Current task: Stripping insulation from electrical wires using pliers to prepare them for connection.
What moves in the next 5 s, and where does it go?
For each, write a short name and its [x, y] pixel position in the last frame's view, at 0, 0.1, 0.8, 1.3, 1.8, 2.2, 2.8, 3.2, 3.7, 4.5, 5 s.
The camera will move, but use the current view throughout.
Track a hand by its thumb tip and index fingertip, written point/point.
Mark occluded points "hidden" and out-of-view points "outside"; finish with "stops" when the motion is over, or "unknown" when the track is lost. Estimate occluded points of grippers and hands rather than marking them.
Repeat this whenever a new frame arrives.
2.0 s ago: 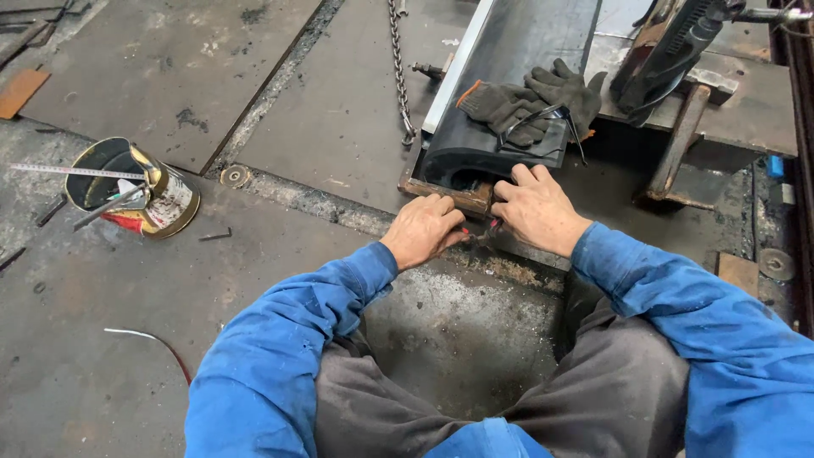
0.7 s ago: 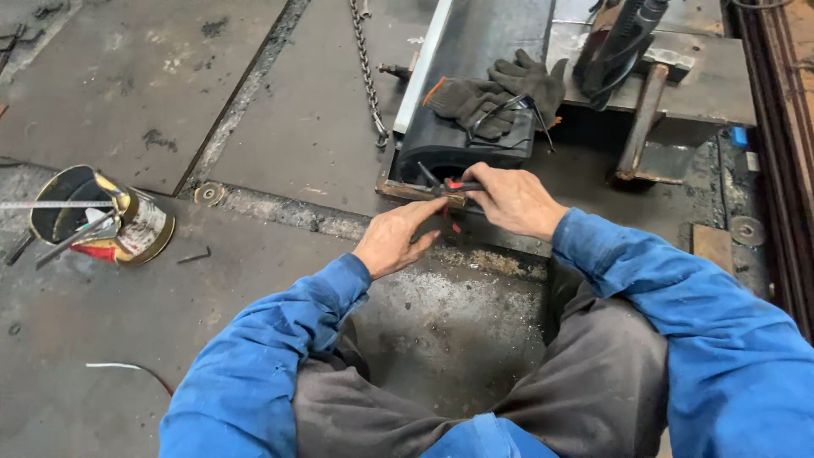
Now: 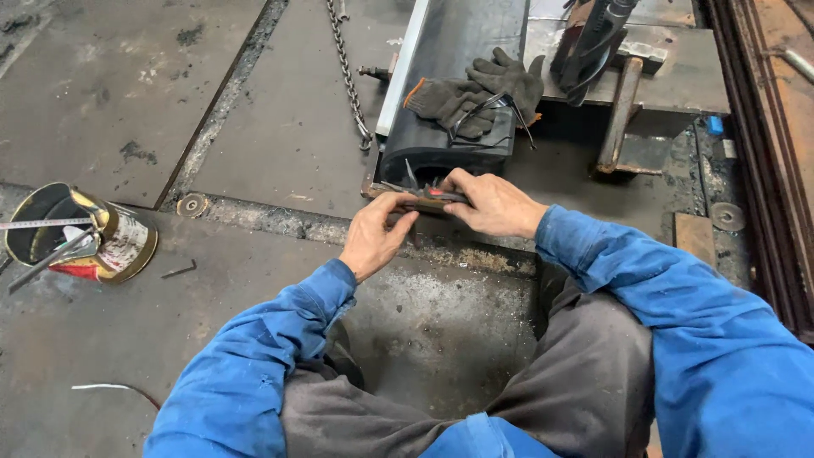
red-handled needle-nose pliers: [418, 195] [416, 203] [415, 197] [421, 214] [416, 209] [419, 209] [417, 205] [415, 210] [419, 211] [419, 215] [423, 204]
left hand: [413, 216]/[413, 198] [412, 214]/[406, 199] [412, 208]/[402, 199] [426, 216]/[431, 201] [423, 221]/[424, 198] [422, 213]/[417, 202] [423, 209]/[418, 208] [430, 218]/[427, 201] [425, 215]/[420, 198] [430, 223]/[426, 227] [422, 226]/[416, 217]
right hand: [448, 207]/[449, 188] [446, 211]/[444, 192] [440, 210]/[439, 209] [437, 232]/[439, 214] [440, 222]/[435, 197] [440, 223]/[450, 209] [431, 227]/[440, 217] [431, 242]/[439, 214] [434, 246]/[433, 211] [439, 229]/[432, 212] [457, 210]/[451, 194]

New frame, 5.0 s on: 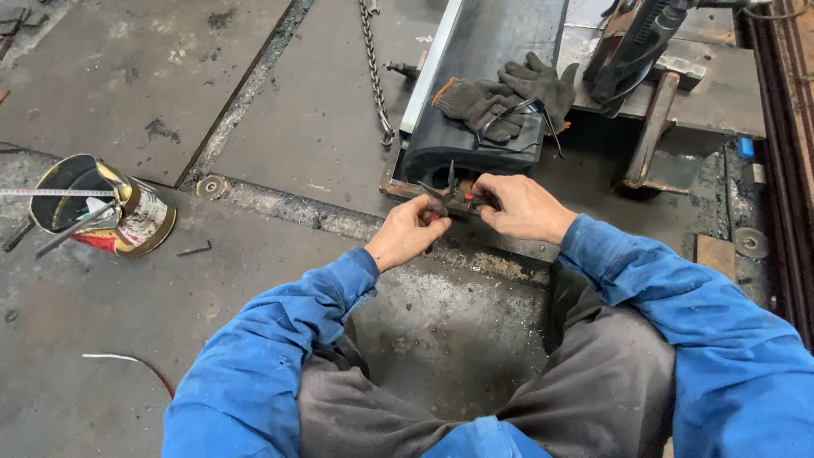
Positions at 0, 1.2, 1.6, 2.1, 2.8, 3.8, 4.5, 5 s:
red-handled needle-nose pliers: [449, 201] [448, 196] [447, 198] [456, 185] [458, 191] [459, 183] [459, 194] [458, 200]
left hand: [447, 223]/[440, 214] [440, 216]/[431, 203] [437, 216]/[424, 212] [431, 215]/[421, 215] [431, 213]/[421, 208] [434, 211]/[419, 218] [436, 217]/[425, 207] [432, 216]/[424, 208]
right hand: [483, 210]/[479, 194] [480, 219]/[476, 203] [480, 220]/[476, 202] [483, 209]/[477, 186] [469, 214]/[474, 204] [470, 209]/[467, 191] [468, 213]/[463, 197] [467, 208]/[458, 196]

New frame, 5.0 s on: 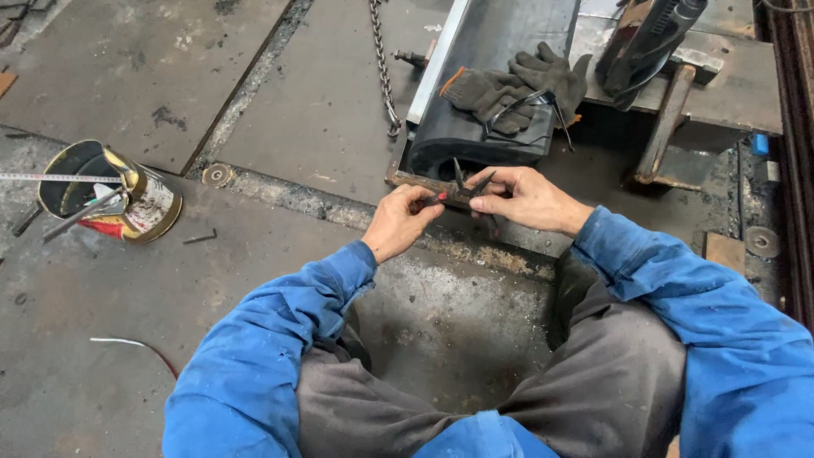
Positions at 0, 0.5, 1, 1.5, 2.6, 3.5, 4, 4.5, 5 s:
red-handled needle-nose pliers: [466, 193] [465, 202] [465, 208] [469, 226] [458, 201] [454, 200] [462, 215] [459, 204] [454, 201]
left hand: [439, 210]/[431, 200] [437, 207]/[432, 195] [445, 214]/[433, 196] [473, 247]/[470, 238] [456, 218]/[446, 204] [453, 216]/[447, 208] [455, 227]/[447, 218] stops
right hand: [475, 202]/[466, 189] [475, 208]/[460, 190] [474, 202]/[472, 194] [465, 214]/[477, 213] [483, 224]/[483, 215] [482, 220]/[484, 212] [488, 222]/[481, 209] [486, 222]/[477, 207] [474, 216]/[479, 215]

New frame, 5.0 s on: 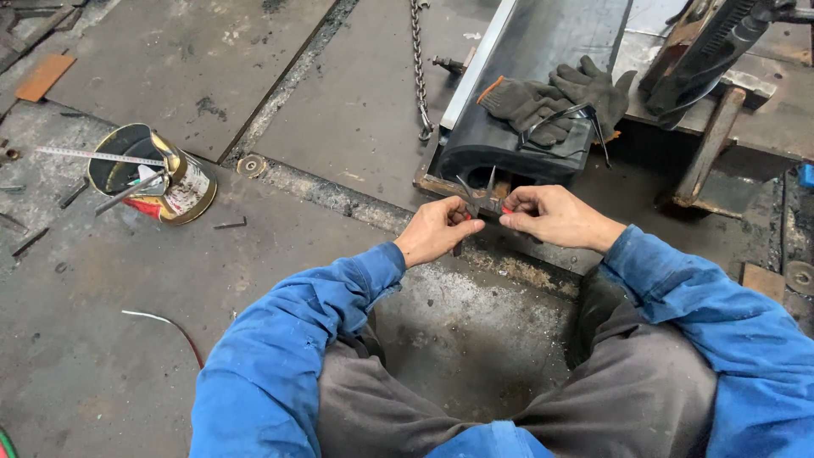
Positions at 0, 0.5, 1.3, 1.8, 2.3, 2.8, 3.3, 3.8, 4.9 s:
red-handled needle-nose pliers: [483, 205] [478, 207] [489, 217] [483, 211] [478, 211] [490, 213] [493, 223] [495, 234] [466, 218]
left hand: [480, 225]/[470, 222] [480, 208]/[473, 220] [484, 211]/[491, 209] [482, 208]/[474, 220] [478, 200]/[479, 216] [479, 207]/[483, 200] [479, 207]/[491, 202] [490, 249]/[498, 206] [464, 235]/[462, 215]
right hand: [502, 220]/[506, 221] [500, 226]/[497, 217] [497, 241]/[486, 225] [502, 225]/[498, 225] [498, 231]/[491, 223] [502, 224]/[491, 207] [502, 236]/[495, 216] [507, 217]/[499, 207] [496, 227]/[493, 224]

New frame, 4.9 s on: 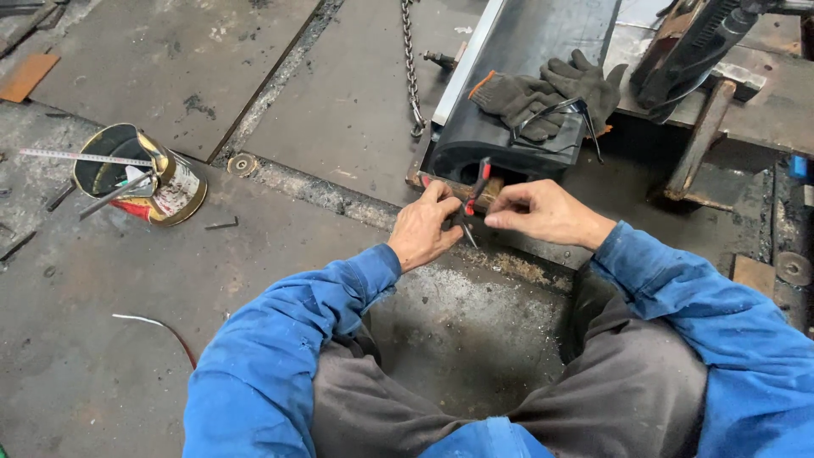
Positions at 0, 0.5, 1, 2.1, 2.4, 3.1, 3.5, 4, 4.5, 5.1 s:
red-handled needle-nose pliers: [460, 214] [460, 208] [465, 211] [483, 215] [482, 212] [473, 204] [476, 208] [478, 211] [482, 199] [486, 205]
left hand: [459, 231]/[456, 211] [465, 224]/[453, 204] [479, 228]/[453, 217] [468, 248]/[457, 238] [467, 243]/[457, 239] [443, 219]/[432, 207] [455, 225]/[442, 212] [457, 227]/[446, 225] [453, 222]/[438, 207] [454, 222]/[438, 205]
right hand: [491, 223]/[488, 220] [484, 243]/[490, 242] [491, 220]/[493, 228] [505, 198]/[512, 209] [507, 193]/[509, 205] [512, 199]/[510, 196] [517, 202]/[516, 195] [518, 201]/[518, 194] [517, 206]/[518, 200] [517, 215]/[513, 204]

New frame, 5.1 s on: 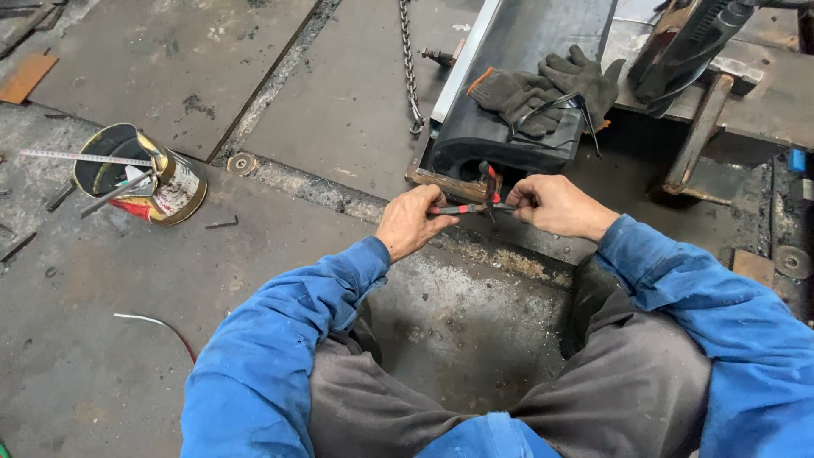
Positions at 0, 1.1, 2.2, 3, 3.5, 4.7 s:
left hand: [454, 222]/[438, 205] [458, 217]/[451, 229] [446, 187]/[436, 208] [453, 205]/[446, 209] [458, 203]/[455, 210] [467, 231]/[462, 239]
right hand: [517, 215]/[512, 204] [513, 210]/[516, 206] [512, 184]/[519, 203] [510, 203]/[512, 204] [508, 188]/[524, 213] [506, 218]/[504, 214]

